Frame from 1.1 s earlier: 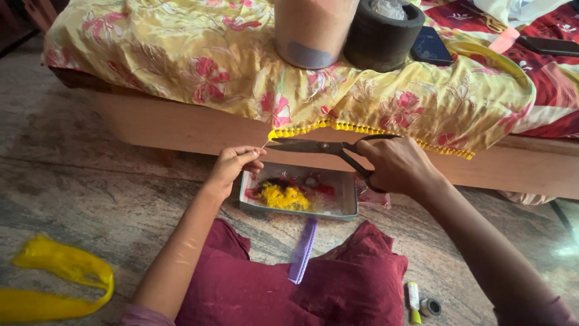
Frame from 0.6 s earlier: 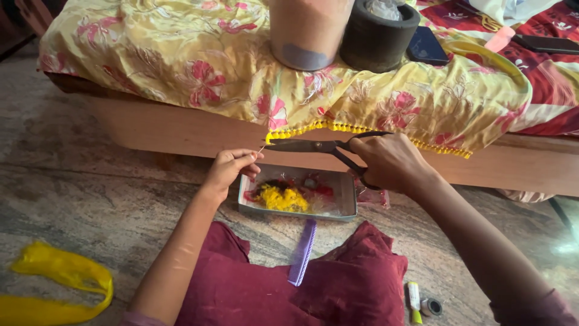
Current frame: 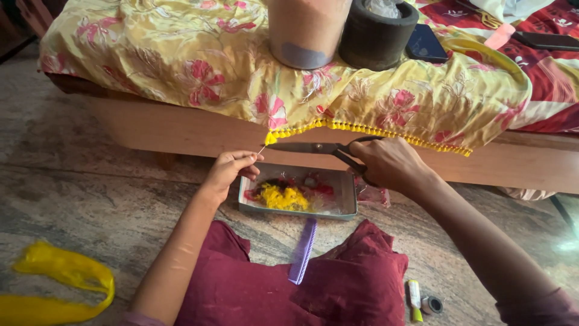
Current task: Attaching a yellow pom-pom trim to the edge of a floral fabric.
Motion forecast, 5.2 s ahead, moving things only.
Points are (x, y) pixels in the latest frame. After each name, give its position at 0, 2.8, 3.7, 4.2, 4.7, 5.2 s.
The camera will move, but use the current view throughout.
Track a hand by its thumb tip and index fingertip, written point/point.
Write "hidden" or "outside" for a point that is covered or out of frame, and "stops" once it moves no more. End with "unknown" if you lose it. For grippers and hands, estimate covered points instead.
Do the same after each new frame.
purple comb: (302, 251) (302, 251) (302, 251) (302, 251) (302, 251) (333, 139)
sewing needle: (261, 150) (356, 243) hidden hidden hidden hidden
yellow floral fabric with pom-pom trim: (286, 86) (286, 86) (289, 92) (304, 93) (295, 87) (294, 83)
left hand: (252, 157)/(261, 159) (115, 287)/(112, 284) (266, 129)/(268, 131) (270, 134)/(273, 135) (276, 131)/(280, 136) (279, 129)/(282, 132)
right hand: (353, 164)/(361, 159) (356, 255)/(352, 253) (388, 214)/(384, 213) (354, 215)/(356, 217) (301, 246)/(310, 242) (327, 150)/(310, 143)

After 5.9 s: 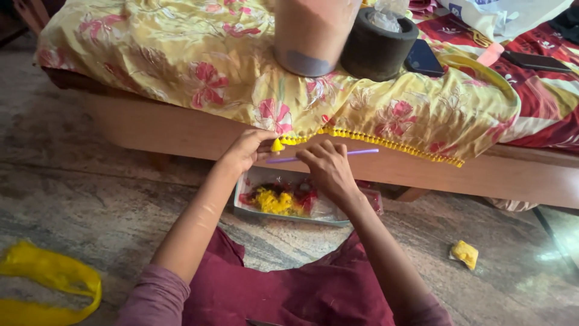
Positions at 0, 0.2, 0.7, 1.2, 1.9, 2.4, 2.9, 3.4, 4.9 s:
large black-handled scissors: hidden hidden (284, 318) (284, 318) (313, 315) (340, 163) (326, 147) (321, 146) (319, 284)
purple comb: (323, 156) (329, 146) (344, 278) (350, 277) stops
left hand: (274, 133)/(279, 135) (275, 133)/(278, 136) (272, 130)/(279, 132) (274, 136)/(273, 137) (277, 136)/(282, 142) (275, 140)/(282, 145) (275, 141)/(283, 144) (275, 141)/(282, 143) (258, 166)/(263, 170)
right hand: (312, 160)/(299, 155) (317, 149)/(303, 142) (336, 292)/(341, 283) outside outside (352, 208)/(362, 193) (343, 187)/(364, 176) (343, 182)/(359, 172) outside

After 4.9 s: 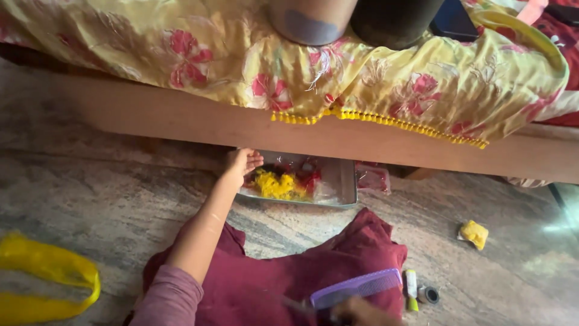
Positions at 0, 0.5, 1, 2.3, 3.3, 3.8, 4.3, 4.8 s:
large black-handled scissors: (312, 312) hidden hidden hidden (301, 321) (340, 189) (329, 152) (328, 147)
left hand: (252, 149)/(258, 153) (250, 149)/(248, 149) (253, 125)/(255, 121) (277, 125)/(278, 124) (269, 105)/(270, 97) (266, 108)/(267, 101) (266, 112)/(267, 102) (265, 114)/(265, 108)

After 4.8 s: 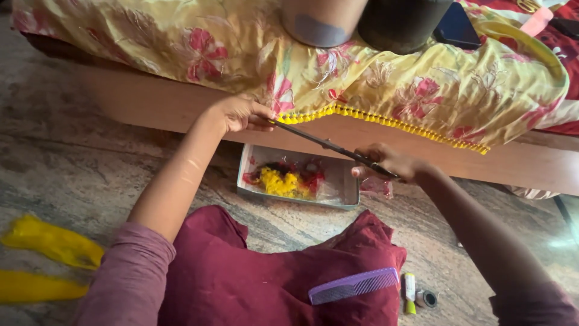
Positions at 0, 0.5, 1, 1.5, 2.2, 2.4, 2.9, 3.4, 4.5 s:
large black-handled scissors: (331, 146) (332, 146) (332, 149) (337, 151) (334, 148) (336, 158) (336, 148) stops
right hand: (352, 173)/(363, 171) (354, 176)/(367, 172) (355, 178)/(368, 177) (356, 181)/(367, 180) (354, 180)/(368, 178) (357, 188)/(367, 185) (355, 180)/(371, 179) (356, 187)/(369, 186) (372, 187)/(366, 177)

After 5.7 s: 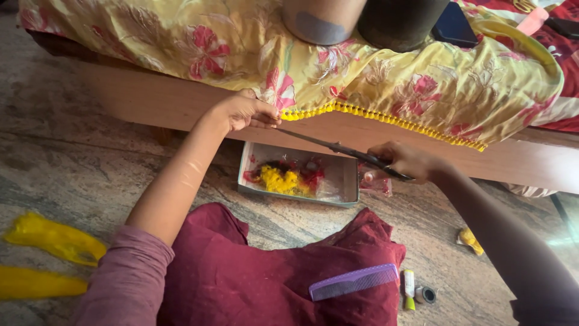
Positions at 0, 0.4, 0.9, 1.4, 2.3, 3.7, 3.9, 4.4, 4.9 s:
large black-handled scissors: (338, 148) (340, 142) (342, 146) (345, 144) (350, 148) (319, 274) (314, 290) (314, 290) hidden
left hand: (276, 111)/(276, 107) (279, 112)/(279, 108) (279, 111)/(279, 107) (280, 112)/(281, 110) (282, 113)/(284, 109) (286, 114)/(287, 121) stops
right hand: (366, 180)/(363, 170) (363, 175)/(376, 170) (365, 180)/(365, 171) stops

